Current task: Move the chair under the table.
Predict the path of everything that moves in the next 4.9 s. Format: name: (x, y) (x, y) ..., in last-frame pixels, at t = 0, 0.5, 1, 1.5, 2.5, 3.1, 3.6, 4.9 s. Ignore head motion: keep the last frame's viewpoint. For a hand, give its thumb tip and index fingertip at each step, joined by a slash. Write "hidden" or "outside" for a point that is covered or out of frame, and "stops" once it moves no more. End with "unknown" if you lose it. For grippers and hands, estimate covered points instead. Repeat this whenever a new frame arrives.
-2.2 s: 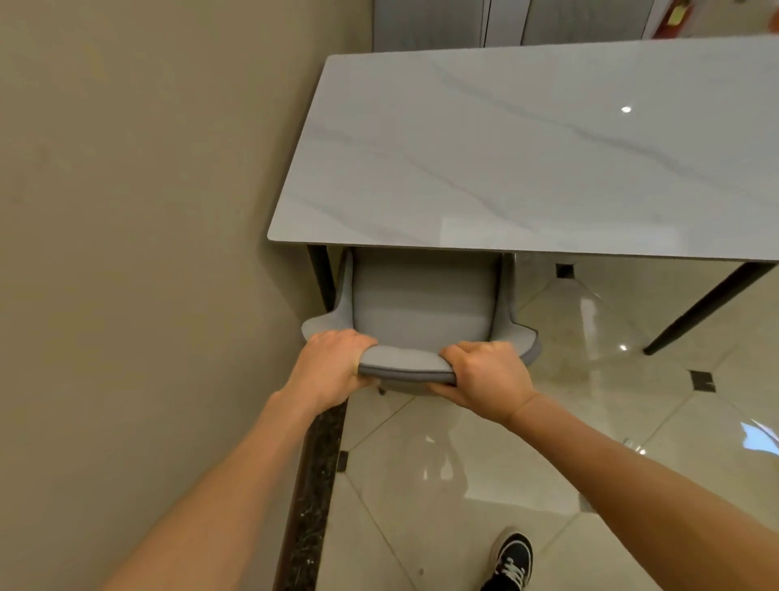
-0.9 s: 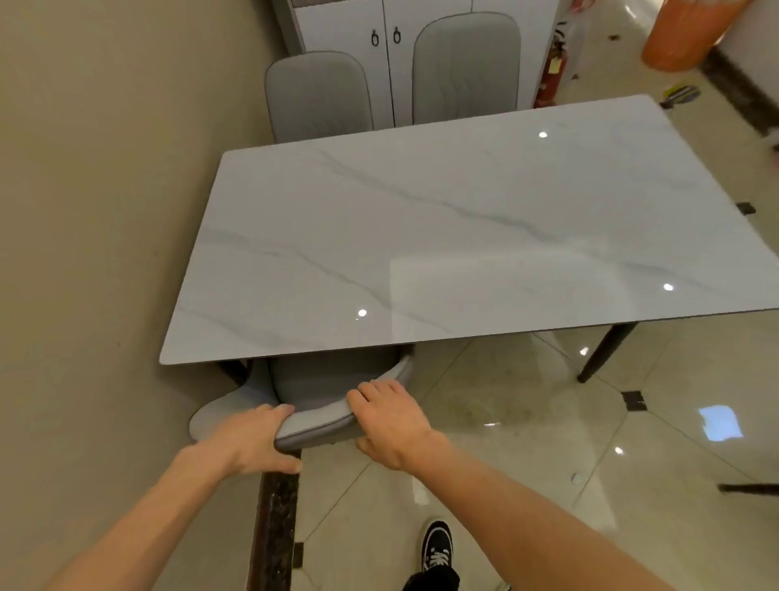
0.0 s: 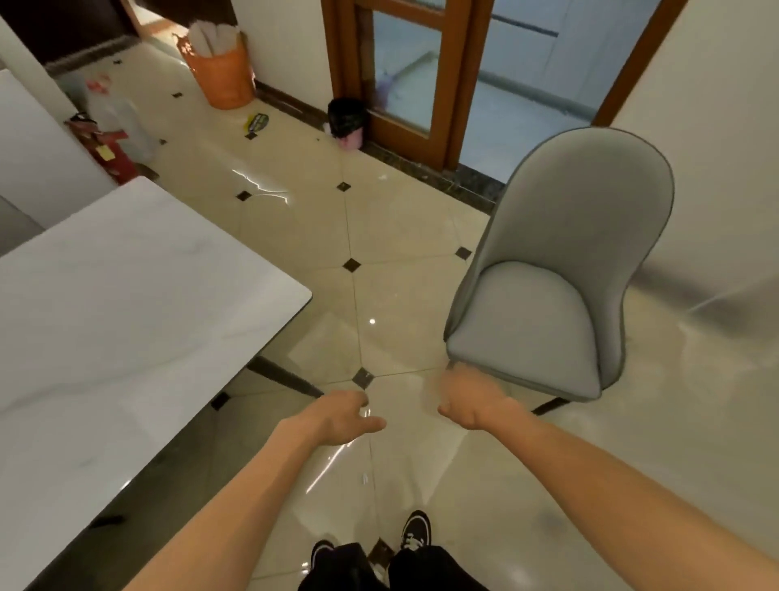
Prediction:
grey round-backed padded chair: (560, 268) (560, 268) (560, 268) (560, 268) (565, 278) (519, 299) (511, 302) (461, 363)
left hand: (386, 418)/(366, 396) (412, 347)/(392, 340) (467, 247)/(459, 240) (531, 197)/(535, 195) (556, 135)/(564, 166) (491, 172)/(495, 178) (515, 159)/(530, 177) (509, 230)/(533, 249)
right hand: (439, 403)/(448, 380) (487, 350)/(496, 339) (512, 288)/(524, 287) (539, 280)/(543, 288) (479, 210)/(479, 226) (487, 170)/(493, 190) (465, 185)/(468, 189) (449, 227)/(454, 233)

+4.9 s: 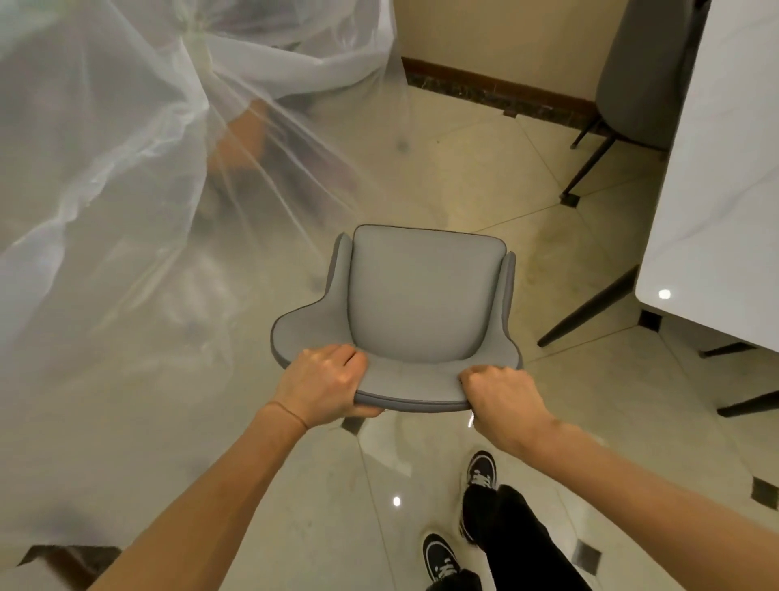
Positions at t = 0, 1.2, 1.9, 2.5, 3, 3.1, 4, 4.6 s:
grey round-backed padded chair: (414, 323) (412, 223) (525, 126) (519, 84) (507, 92) (511, 97) (642, 74) (648, 69)
left hand: (386, 400)/(350, 369) (374, 273)/(354, 246) (498, 155)/(489, 133) (479, 105)/(479, 95) (442, 106)/(450, 94) (442, 109)/(450, 94) (598, 46)/(638, 32) (608, 45)/(647, 36)
right hand: (484, 398)/(472, 394) (399, 293)/(419, 278) (516, 181)/(532, 178) (490, 126)/(510, 142) (448, 123)/(469, 137) (449, 127)/(472, 138) (564, 90)/(593, 89) (572, 86)/(600, 91)

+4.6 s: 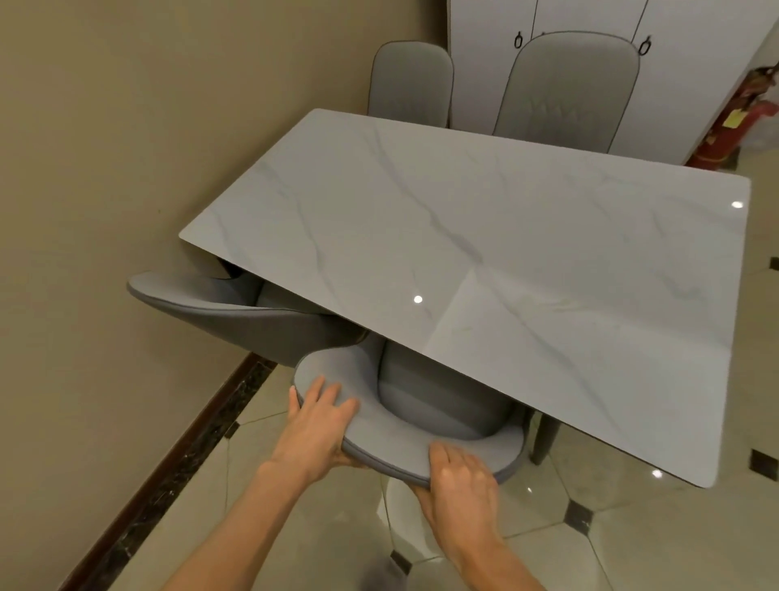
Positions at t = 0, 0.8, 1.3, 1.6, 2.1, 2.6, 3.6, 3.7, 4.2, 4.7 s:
grey round-backed padded chair: (250, 317) (250, 317) (250, 317) (250, 317) (250, 317) (250, 317) (250, 317) (250, 317) (265, 324) (278, 323)
grey round-backed padded chair: (414, 414) (423, 424) (430, 415) (434, 407) (439, 407) (434, 410) (468, 417) (478, 423) stops
left hand: (369, 458)/(363, 402) (310, 470)/(342, 409) (334, 435)/(357, 385) (355, 411)/(375, 367) (361, 399)/(380, 360) (363, 411)/(376, 369) (242, 312)/(263, 282) (218, 306)/(234, 276) (159, 311)/(176, 287) (175, 297)/(191, 274)
right hand: (405, 510)/(426, 476) (411, 511)/(428, 500) (430, 475)/(440, 445) (447, 445)/(458, 415) (449, 453)/(461, 416) (452, 439)/(463, 425) (303, 392)/(363, 368) (266, 355)/(319, 331) (208, 323)/(225, 307) (231, 316)/(236, 318)

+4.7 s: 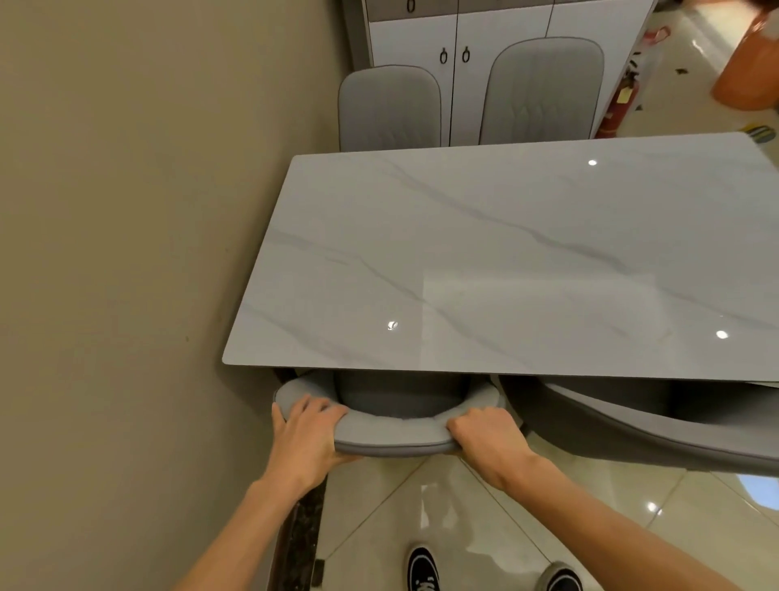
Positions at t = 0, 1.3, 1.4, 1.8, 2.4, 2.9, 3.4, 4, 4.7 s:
grey round-backed padded chair: (389, 414) (380, 405) (378, 405) (344, 406) stops
grey round-backed padded chair: (645, 424) (645, 424) (645, 424) (645, 424) (632, 417) (648, 421) (661, 420) (673, 422) (691, 389)
left hand: (365, 449)/(352, 406) (363, 439)/(354, 400) (364, 443)/(354, 402) (503, 456)/(477, 371) (688, 463)/(636, 396) (684, 459)/(640, 404) (675, 454)/(634, 401) outside/(666, 405) outside
right hand: (459, 437)/(459, 436) (452, 424)/(452, 408) (447, 428)/(451, 407) (641, 457)/(669, 407) (772, 492)/outside (758, 476)/outside (767, 485)/outside outside outside

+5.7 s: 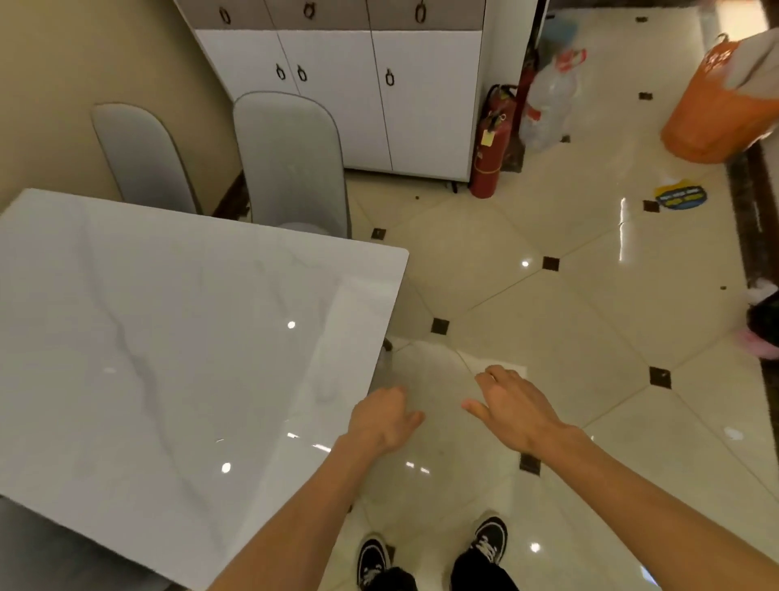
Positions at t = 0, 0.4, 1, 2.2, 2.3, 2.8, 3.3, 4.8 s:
grey chair with stitched back: (292, 171) (292, 171) (292, 171) (286, 182) (287, 183) (286, 192) (289, 211) (281, 236)
left hand: (421, 410)/(401, 408) (447, 299)/(428, 307) (438, 145)/(422, 157) (308, 91)/(296, 111) (308, 97)/(297, 118) (313, 113)/(302, 122) (318, 134)/(303, 148) (295, 169)/(282, 180)
right hand: (463, 396)/(476, 382) (480, 263)/(489, 250) (478, 121)/(481, 116) (292, 78)/(260, 69) (285, 91)/(249, 86) (275, 110)/(273, 114) (275, 131)/(281, 139) (253, 160)/(255, 167)

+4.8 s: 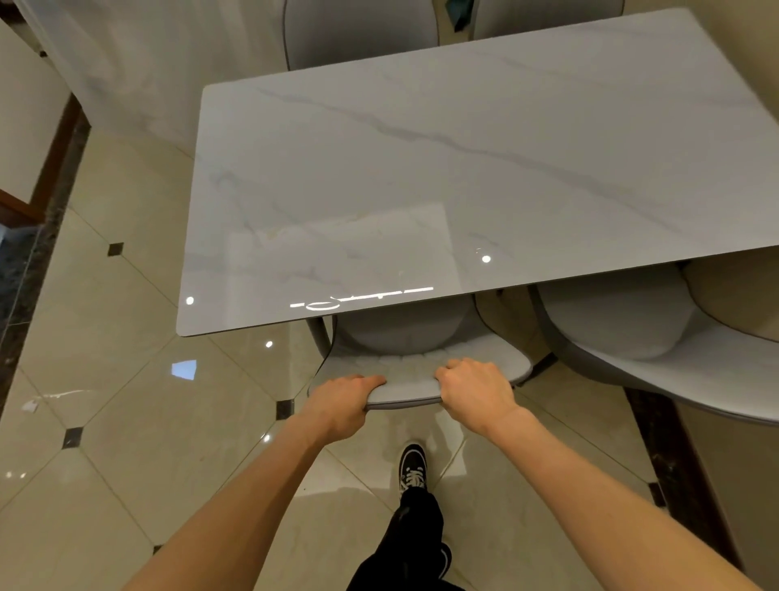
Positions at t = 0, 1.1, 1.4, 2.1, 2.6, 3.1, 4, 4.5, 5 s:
grey chair with stitched back: (651, 335) (719, 342) (710, 347) (705, 325) (709, 321) (713, 313) (698, 305) stops
left hand: (368, 400)/(388, 378) outside/(754, 400) (776, 428)/(754, 393) (763, 374)/(751, 342) (766, 369)/(752, 343) (748, 350)/(743, 333) (696, 349)/(655, 314) (579, 320)/(557, 304) (641, 414)/(633, 391)
right hand: (447, 385)/(443, 381) outside outside outside outside outside (758, 353)/(751, 326) (643, 316)/(654, 290) (692, 428)/(703, 432)

